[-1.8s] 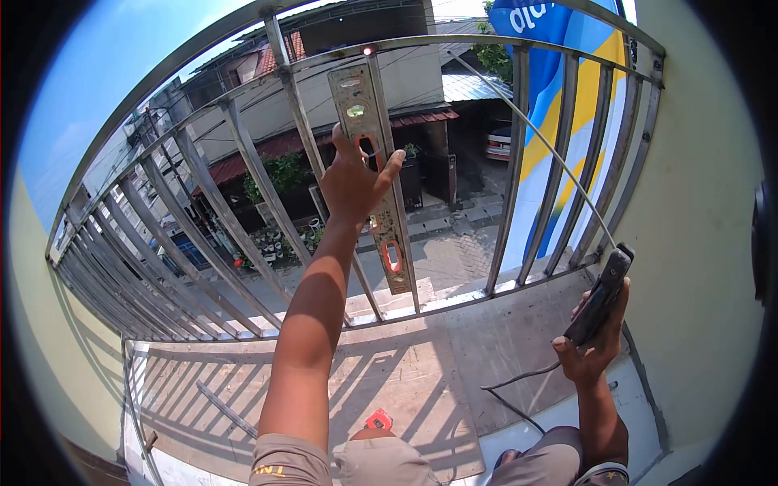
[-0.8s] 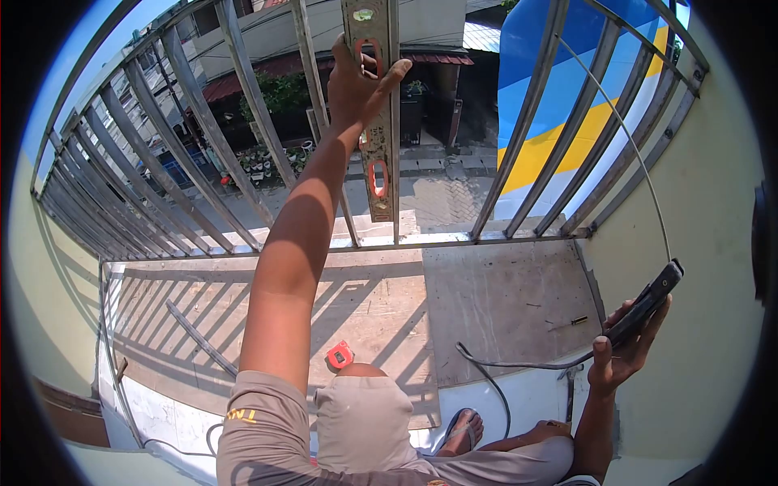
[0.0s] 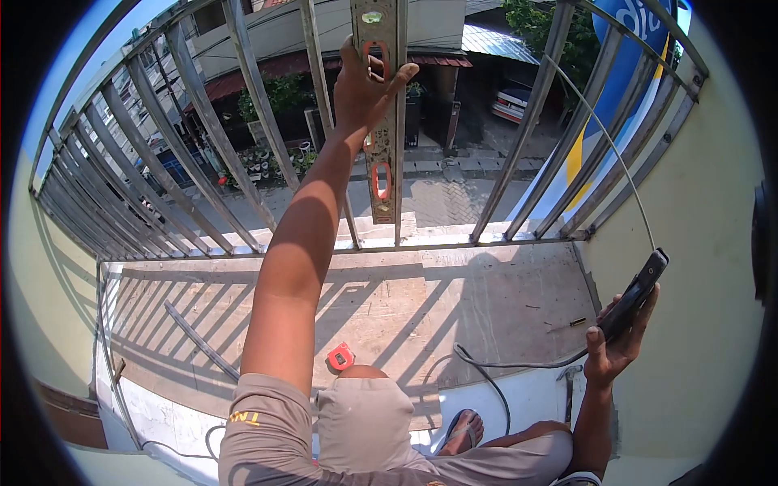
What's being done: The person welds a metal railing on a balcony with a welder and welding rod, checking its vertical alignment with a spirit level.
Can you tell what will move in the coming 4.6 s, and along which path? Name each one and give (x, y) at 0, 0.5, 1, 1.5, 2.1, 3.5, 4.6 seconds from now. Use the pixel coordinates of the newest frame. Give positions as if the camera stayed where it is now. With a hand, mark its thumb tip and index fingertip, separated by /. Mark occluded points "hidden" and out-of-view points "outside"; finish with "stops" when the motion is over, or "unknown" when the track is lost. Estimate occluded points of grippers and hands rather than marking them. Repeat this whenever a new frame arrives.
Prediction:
silver spirit level with orange grips: (379, 107) (388, 110) (396, 123) (391, 141) (378, 153) (347, 319) (367, 314)
black electrode holder with welding rod: (631, 299) (635, 297) (629, 288) (615, 283) (586, 285) (556, 298) (570, 297)
left hand: (418, 71)/(364, 44) (419, 72)/(365, 48) (410, 96)/(395, 86) (411, 108)/(392, 109) (411, 156)/(387, 151) (345, 337)/(336, 314) (417, 139)/(405, 153)
right hand: (590, 329)/(653, 286) (592, 331)/(653, 287) (589, 328)/(645, 279) (574, 325)/(633, 273) (546, 324)/(603, 268) (528, 331)/(573, 281) (546, 329)/(584, 288)

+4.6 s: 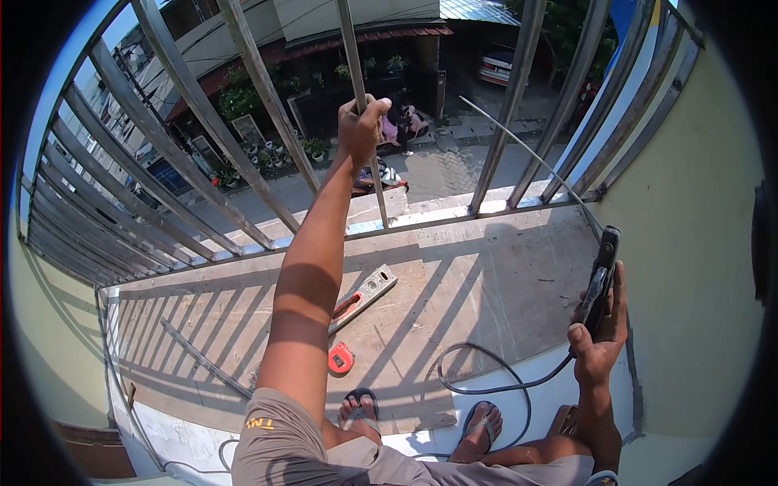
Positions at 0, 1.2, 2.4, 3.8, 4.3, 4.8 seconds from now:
black electrode holder with welding rod: (599, 282) (586, 275) (581, 163) (508, 212) (464, 215) (432, 340)
left hand: (385, 99)/(372, 118) (387, 104)/(374, 119) (388, 103)/(368, 117) (380, 83)/(373, 96) (384, 80)/(375, 105) (391, 87)/(379, 104)
right hand: (572, 329)/(613, 267) (560, 318)/(604, 255) (587, 168)/(586, 133) (497, 215)/(510, 195) (423, 226)/(479, 205) (392, 354)/(445, 334)

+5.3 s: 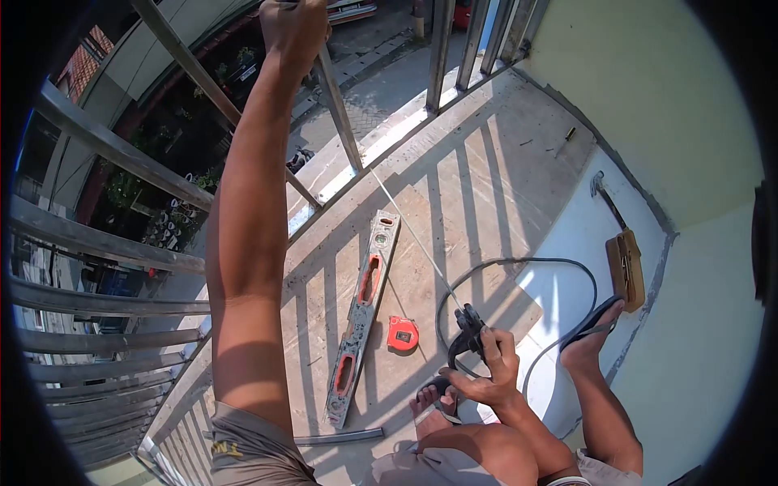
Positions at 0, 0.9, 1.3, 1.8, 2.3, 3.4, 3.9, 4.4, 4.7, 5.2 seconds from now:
black electrode holder with welding rod: (475, 335) (443, 298) (442, 294) (438, 291) (437, 286) stops
right hand: (444, 374)/(479, 329) (427, 336)/(448, 290) (426, 335)/(445, 286) (429, 336)/(445, 285) (424, 339)/(446, 281) (425, 330)/(447, 274) stops

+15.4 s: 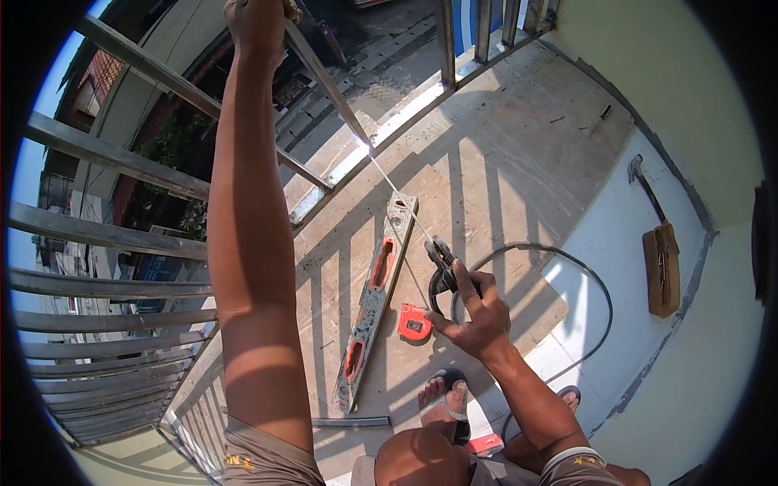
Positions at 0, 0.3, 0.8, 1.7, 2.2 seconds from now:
black electrode holder with welding rod: (446, 266) (449, 272) (447, 266) (457, 282) (458, 279)
right hand: (429, 319)/(454, 261) (433, 323)/(461, 267) (429, 319)/(456, 260) (421, 319)/(471, 268) (422, 314)/(471, 265)

